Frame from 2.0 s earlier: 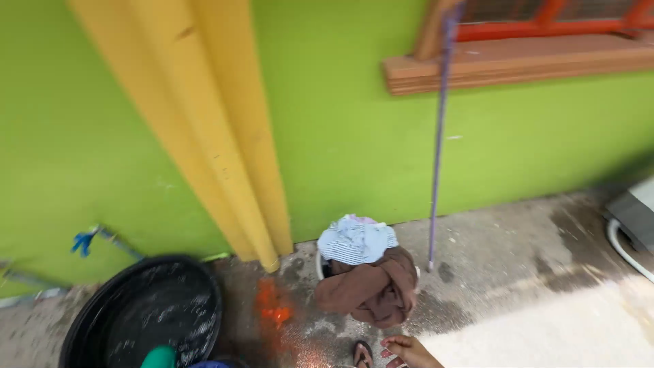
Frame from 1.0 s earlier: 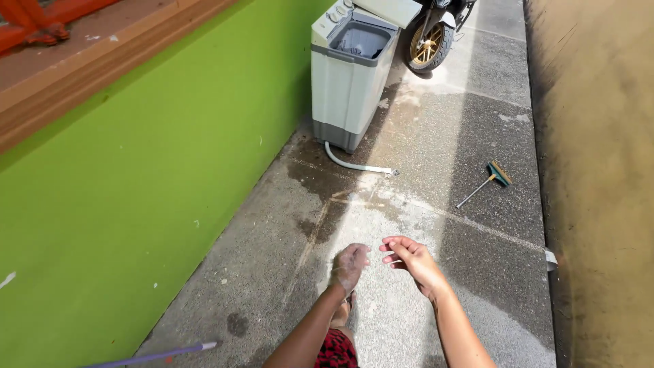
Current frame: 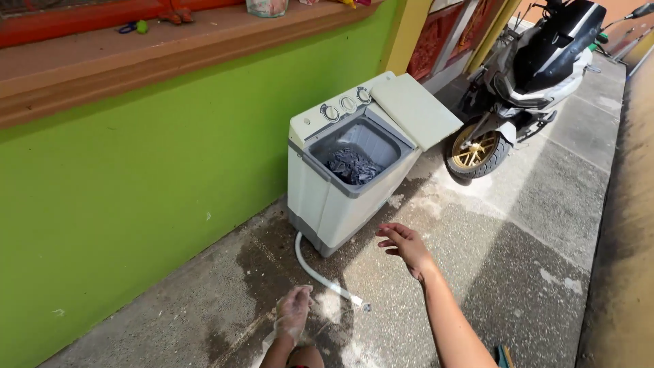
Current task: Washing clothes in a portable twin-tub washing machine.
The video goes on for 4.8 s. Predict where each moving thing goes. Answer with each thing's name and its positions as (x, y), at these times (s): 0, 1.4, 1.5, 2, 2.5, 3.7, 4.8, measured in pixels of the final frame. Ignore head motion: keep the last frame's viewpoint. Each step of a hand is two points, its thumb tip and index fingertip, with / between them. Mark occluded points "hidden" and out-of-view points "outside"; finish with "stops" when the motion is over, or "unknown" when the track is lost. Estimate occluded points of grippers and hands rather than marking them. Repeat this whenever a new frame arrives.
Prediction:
white wash timer knob: (330, 112) (330, 112) (330, 112) (330, 112) (325, 109) (315, 123) (315, 123)
left hand: (309, 289)/(313, 289) (359, 122)/(356, 128) (358, 121)/(355, 132) (332, 114)/(327, 124) (326, 115)/(323, 118) (344, 179)/(351, 189) (349, 165)/(345, 170)
right hand: (387, 232)/(380, 230) (385, 94)/(382, 103) (386, 95)/(384, 103) (392, 101)/(395, 107) (408, 108)/(404, 116) (383, 153)/(381, 157) (388, 153)/(387, 157)

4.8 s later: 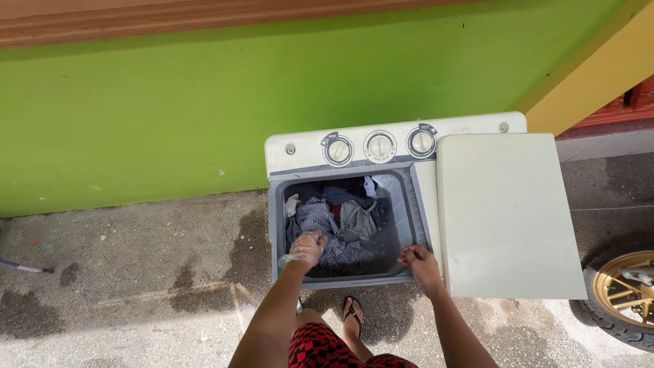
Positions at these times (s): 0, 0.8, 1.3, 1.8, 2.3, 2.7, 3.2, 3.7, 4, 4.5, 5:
bundle of dark and striped clothes: (337, 223) (325, 220) (331, 219) (332, 223) (334, 215) (327, 218) (328, 214) (347, 211) (346, 220) stops
left hand: (323, 237)/(319, 238) (352, 209)/(364, 199) (320, 250)/(322, 240) (312, 256)/(317, 246) (342, 238)/(340, 235) (357, 233)/(367, 224) (367, 211)/(374, 206) (344, 208)/(340, 204) (323, 227)/(321, 229) (345, 272)/(348, 271) (321, 244)/(325, 245)
right hand: (406, 249)/(401, 252) (415, 267)/(407, 273) (394, 225)/(388, 230) (388, 229)/(384, 233) (389, 241)/(384, 243) (396, 244)/(389, 246) (396, 244)/(390, 246) (388, 239)/(383, 243) (397, 222)/(390, 225) (387, 232)/(381, 234) (382, 236)/(377, 239)

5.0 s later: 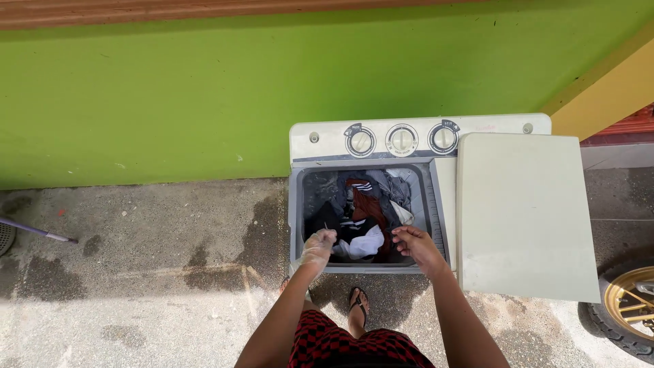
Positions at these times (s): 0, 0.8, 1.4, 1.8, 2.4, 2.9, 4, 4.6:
yellow Calla detergent bag: outside outside outside outside outside (432, 124) (455, 191) (448, 188)
left hand: (336, 235)/(339, 236) (343, 234)/(337, 229) (324, 230)/(325, 223) (323, 235)/(325, 230) (350, 195)/(348, 192) (369, 143)/(365, 131) (384, 186)/(364, 196) (384, 188)/(372, 198)
right hand: (397, 231)/(392, 233) (391, 238)/(394, 223) (485, 2)/outside outside outside (503, 136)/(499, 131) (479, 163)/(478, 155) (481, 160)/(481, 158)

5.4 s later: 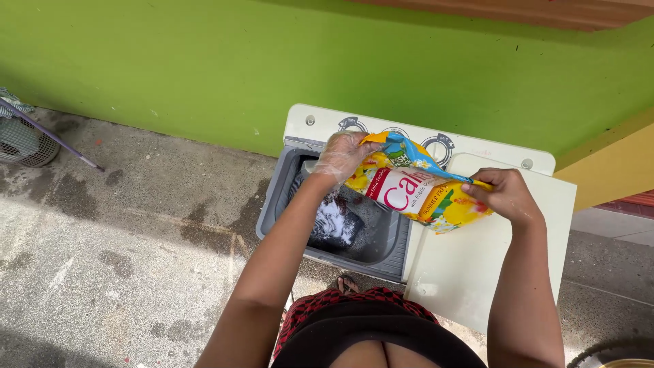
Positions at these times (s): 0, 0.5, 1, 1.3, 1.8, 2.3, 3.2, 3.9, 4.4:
yellow Calla detergent bag: (414, 186) (407, 157) (406, 151) (409, 180) (398, 201) (396, 202) (383, 202) (399, 188) (365, 183)
left hand: (378, 146)/(373, 147) (432, 110)/(434, 110) (433, 94)/(430, 90) (361, 125)/(353, 133) (337, 168)/(321, 182) (334, 175)/(319, 183) (324, 180)/(313, 188) (379, 157)/(370, 144) (359, 154)/(365, 150)
right hand: (463, 188)/(467, 188) (398, 203)/(405, 185) (419, 180)/(413, 184) (447, 185)/(458, 192) (427, 195)/(437, 188) (426, 194)/(433, 185) (415, 196)/(418, 186) (447, 196)/(447, 184) (393, 199)/(349, 197)

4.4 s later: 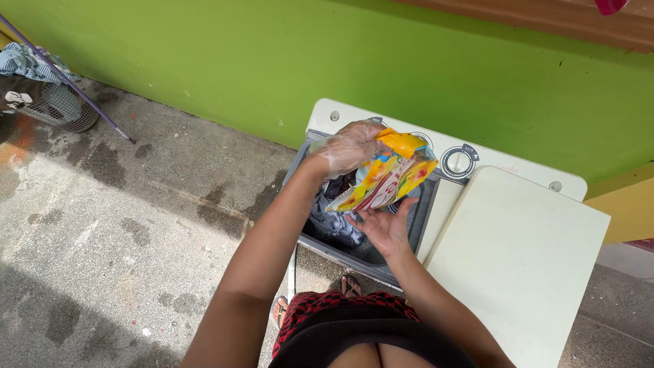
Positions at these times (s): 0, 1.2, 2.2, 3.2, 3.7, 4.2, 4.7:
yellow Calla detergent bag: (386, 176) (435, 160) (454, 165) (479, 161) stops
left hand: (384, 147)/(390, 144) (351, 155)/(352, 156) (359, 149)/(368, 136) (373, 133)/(376, 126) stops
right hand: (413, 198)/(368, 192) (462, 167)/(444, 150) (472, 174)/(455, 150) (499, 177)/(481, 153) stops

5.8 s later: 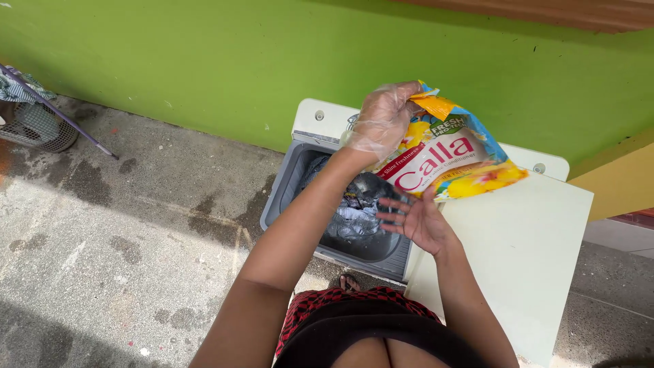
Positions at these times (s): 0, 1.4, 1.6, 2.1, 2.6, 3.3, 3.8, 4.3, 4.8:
yellow Calla detergent bag: (445, 151) outside outside outside outside stops
left hand: (406, 104)/(420, 89) (297, 156)/(281, 149) unknown
right hand: (428, 191)/(395, 194) outside outside outside (452, 46)/(503, 16) (388, 187)/(384, 183) (369, 222)/(366, 220) (372, 243)/(374, 254) (367, 247)/(372, 259)

